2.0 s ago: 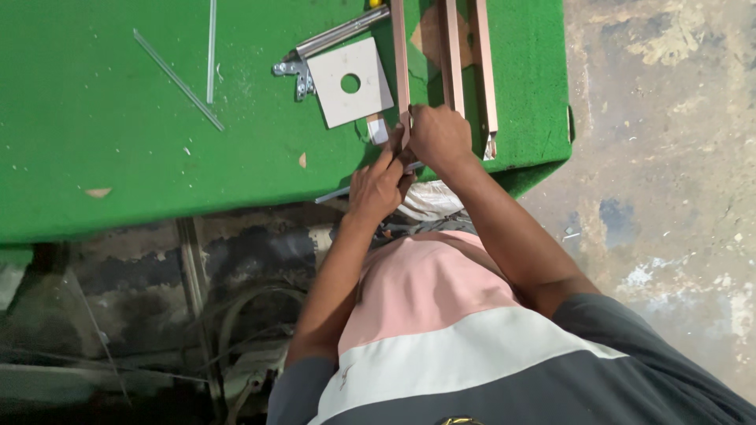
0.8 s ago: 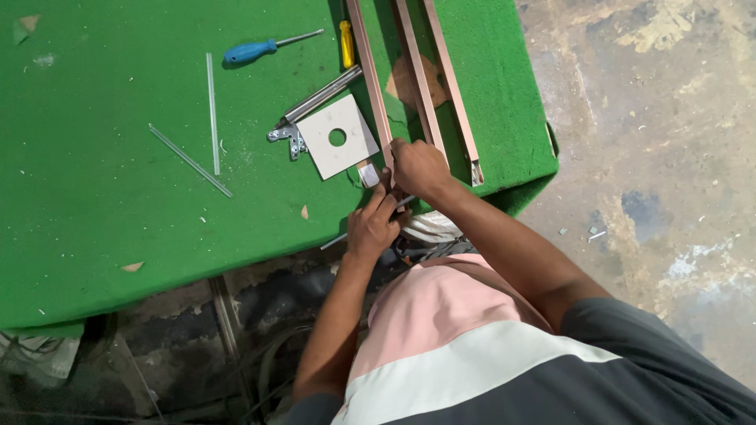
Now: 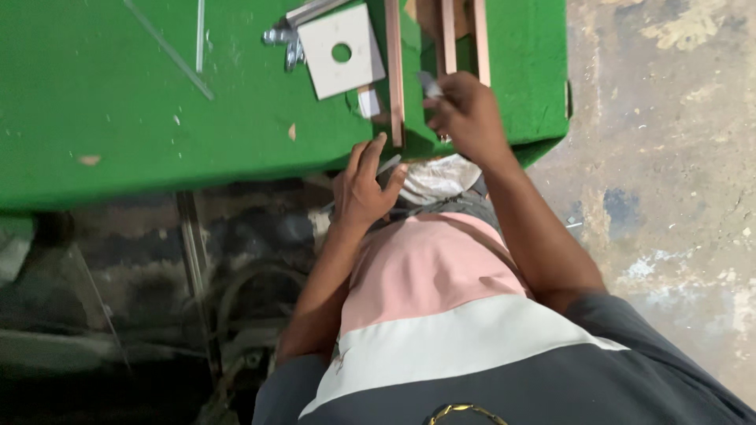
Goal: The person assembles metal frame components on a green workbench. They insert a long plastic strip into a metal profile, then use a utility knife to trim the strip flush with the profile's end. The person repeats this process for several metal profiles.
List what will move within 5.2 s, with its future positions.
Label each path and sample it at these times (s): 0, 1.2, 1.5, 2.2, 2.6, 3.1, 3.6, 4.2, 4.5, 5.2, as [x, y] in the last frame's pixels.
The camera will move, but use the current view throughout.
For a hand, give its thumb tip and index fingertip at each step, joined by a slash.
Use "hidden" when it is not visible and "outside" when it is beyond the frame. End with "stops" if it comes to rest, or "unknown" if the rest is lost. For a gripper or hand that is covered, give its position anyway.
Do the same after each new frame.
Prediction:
short copper-colored metal profile: [448, 41] [436, 101] [428, 105] [436, 109] [436, 106] [438, 108] [440, 97] [443, 106] [443, 109] [441, 98]
clear plastic strip: [384, 166] [430, 173] [427, 179] [429, 175] [428, 142] [430, 168] [428, 153] [427, 152] [430, 169] [431, 150]
utility knife blade: [430, 85] [439, 88] [429, 88] [437, 88] [437, 83] [437, 87] [437, 83] [436, 88] [429, 94] [437, 100]
left hand: [401, 168]/[385, 139] [432, 201]/[430, 208] [429, 209]/[428, 216] [431, 209]/[433, 217] [430, 144]/[429, 162] [437, 199]/[444, 206] [432, 175]/[438, 182] [430, 174]/[436, 179] [435, 196]/[437, 186] [440, 163]/[435, 155]
right hand: [440, 106]/[437, 89] [436, 101]/[425, 70] [428, 101]/[418, 78] [433, 99]/[423, 80] [434, 97]/[428, 81] [436, 100]/[428, 83] [435, 96]/[428, 78] [435, 99]/[426, 83] [434, 115]/[432, 92] [436, 112]/[436, 97]

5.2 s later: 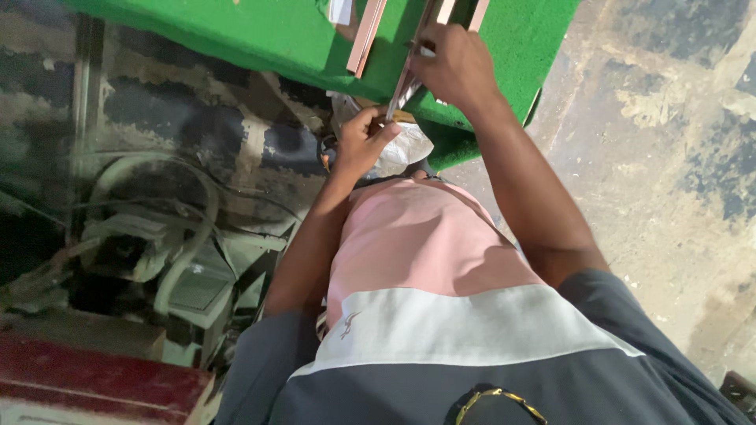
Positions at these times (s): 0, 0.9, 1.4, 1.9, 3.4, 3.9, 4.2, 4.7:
short copper-colored metal profile: [425, 41] [435, 72] [429, 63] [430, 58] [440, 101] [377, 61] [377, 56] [368, 44]
clear plastic strip: [395, 100] [397, 183] [390, 189] [391, 192] [426, 178] [424, 176] [422, 173] [419, 180]
utility knife blade: [421, 48] [462, 80] [432, 80] [425, 75] hidden [446, 210] [441, 211] [464, 198]
left hand: [397, 117]/[396, 108] [420, 115]/[426, 107] [413, 119]/[416, 99] [412, 121]/[415, 96] [428, 78]/[436, 91] [377, 67]/[403, 68] [375, 69]/[396, 65] [352, 49]/[391, 59]
right hand: [415, 60]/[421, 45] [462, 106]/[471, 74] [446, 90]/[437, 70] [432, 97]/[429, 69] [422, 195]/[433, 187] [432, 199]/[442, 193] [438, 203]/[438, 190] [433, 202]/[430, 190]

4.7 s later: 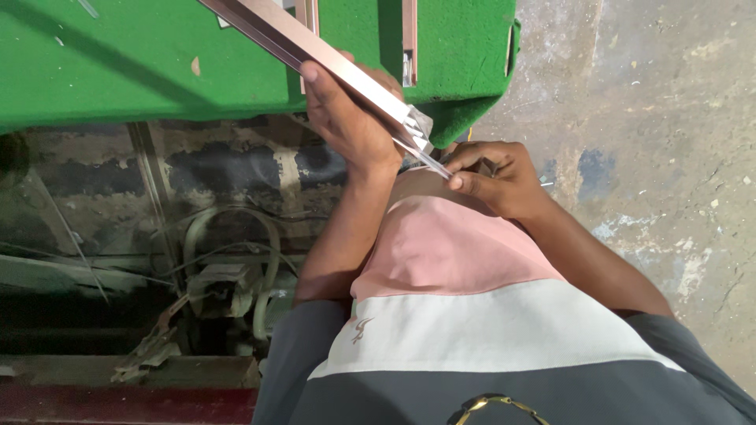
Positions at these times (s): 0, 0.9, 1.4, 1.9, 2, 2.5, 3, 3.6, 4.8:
short copper-colored metal profile: [321, 61] [347, 62] [332, 45] [307, 23] [308, 22] [274, 58] [276, 90] [258, 91] [344, 121]
clear plastic strip: [432, 164] [444, 167] hidden hidden hidden [381, 141] [392, 169] [399, 167] hidden
utility knife blade: [486, 166] [472, 156] [483, 148] [480, 141] [484, 141] [496, 148] [502, 182] [457, 188] hidden
left hand: [306, 75]/[352, 64] [342, 81]/[387, 69] [353, 79]/[386, 59] [392, 100]/[393, 53] [362, 93]/[375, 36] [268, 81]/[286, 46] [281, 115]/[298, 85] [291, 120]/[315, 100] [294, 76]/[300, 56]
right hand: [453, 181]/[448, 170] [453, 170]/[436, 165] [454, 154]/[447, 159] [447, 154]/[446, 135] [449, 152]/[449, 137] [504, 132]/[481, 118] [505, 178]/[494, 159] [458, 196]/[469, 193] [421, 191]/[412, 176]

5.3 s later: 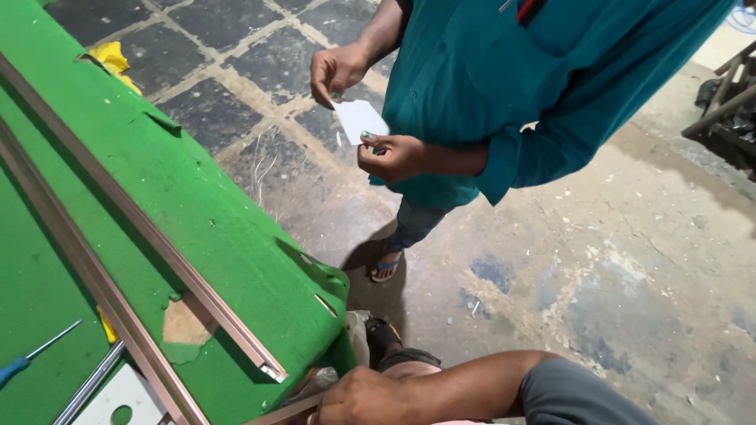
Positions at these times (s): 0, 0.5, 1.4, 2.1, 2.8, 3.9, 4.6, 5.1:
short copper-colored metal profile: [289, 413] outside outside [229, 276] [226, 276] [243, 282] stops
long copper-colored metal profile: [94, 281] [94, 281] [94, 281] [94, 281] outside [171, 421] stops
clear plastic strip: outside outside outside outside outside outside [210, 420] [239, 401]
utility knife blade: hidden [338, 375] hidden [348, 320] hidden [362, 338] [315, 370] [345, 358]
right hand: outside/[336, 419] [331, 393]/[329, 378] [354, 363]/[346, 346] [328, 320]/[338, 319] [326, 307]/[341, 305] [361, 342]/[360, 341] [305, 381]/[296, 379] [337, 372]/[328, 369]

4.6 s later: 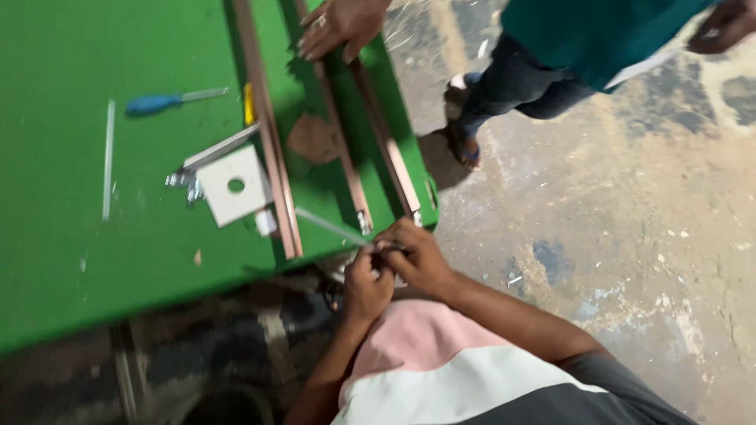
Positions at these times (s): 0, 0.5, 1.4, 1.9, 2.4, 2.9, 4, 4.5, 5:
short copper-colored metal profile: [382, 136] [382, 136] [382, 136] [382, 136] [405, 182] [382, 123] [372, 108] [382, 110] [378, 112]
clear plastic strip: [334, 229] [356, 225] [434, 268] [434, 276] [437, 277] [428, 253] [418, 232] hidden hidden
utility knife blade: [399, 246] [425, 252] [476, 310] [467, 322] [464, 322] [453, 272] [433, 239] [424, 233] [438, 239]
left hand: [388, 257]/[384, 247] [399, 252]/[398, 253] [438, 261]/[435, 271] [437, 271]/[427, 284] [425, 236]/[423, 178] [421, 240]/[418, 173] [422, 236]/[411, 169] [420, 240]/[407, 170] [408, 230]/[402, 168]
right hand: [386, 250]/[380, 243] [412, 260]/[403, 252] [460, 315]/[458, 317] [451, 325]/[450, 331] [449, 318]/[448, 323] [432, 260]/[431, 269] [416, 227]/[414, 239] [407, 227]/[406, 234] [420, 241]/[421, 253]

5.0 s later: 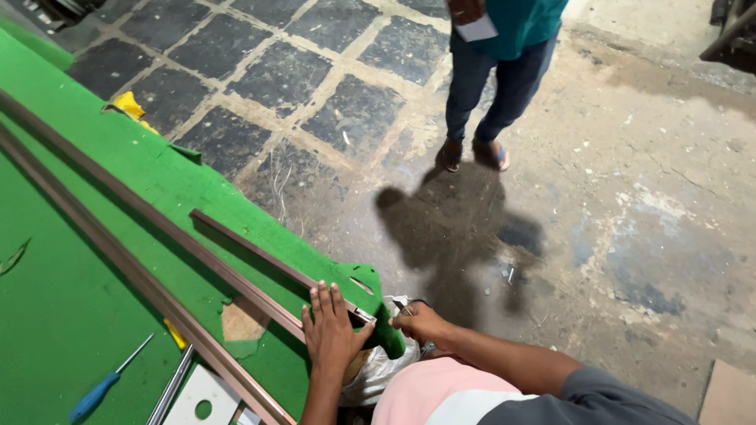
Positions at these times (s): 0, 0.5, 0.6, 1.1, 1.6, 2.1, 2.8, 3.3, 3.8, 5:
short copper-colored metal profile: [278, 264] [277, 268] [277, 266] [273, 267] [271, 263] [267, 251] [267, 251] [268, 256] [269, 261] [277, 263]
utility knife blade: [403, 308] [419, 272] [423, 264] [345, 288] [315, 272] [286, 257] hidden hidden hidden hidden
left hand: [372, 323]/[330, 283] [370, 330]/[330, 290] [371, 329]/[331, 289] [373, 322]/[333, 288] [376, 318]/[337, 288] [380, 314]/[346, 277] [379, 308]/[342, 277] [378, 315]/[339, 281] [377, 323]/[342, 293] [381, 324]/[351, 295]
right hand: [391, 322]/[400, 330] [432, 283]/[436, 282] [409, 276]/[410, 272] [362, 293]/[358, 301] [352, 281]/[355, 281] [289, 262]/[279, 252] [294, 273]/[289, 265] [277, 279]/[281, 277] [275, 280]/[278, 279] [299, 290]/[302, 288]

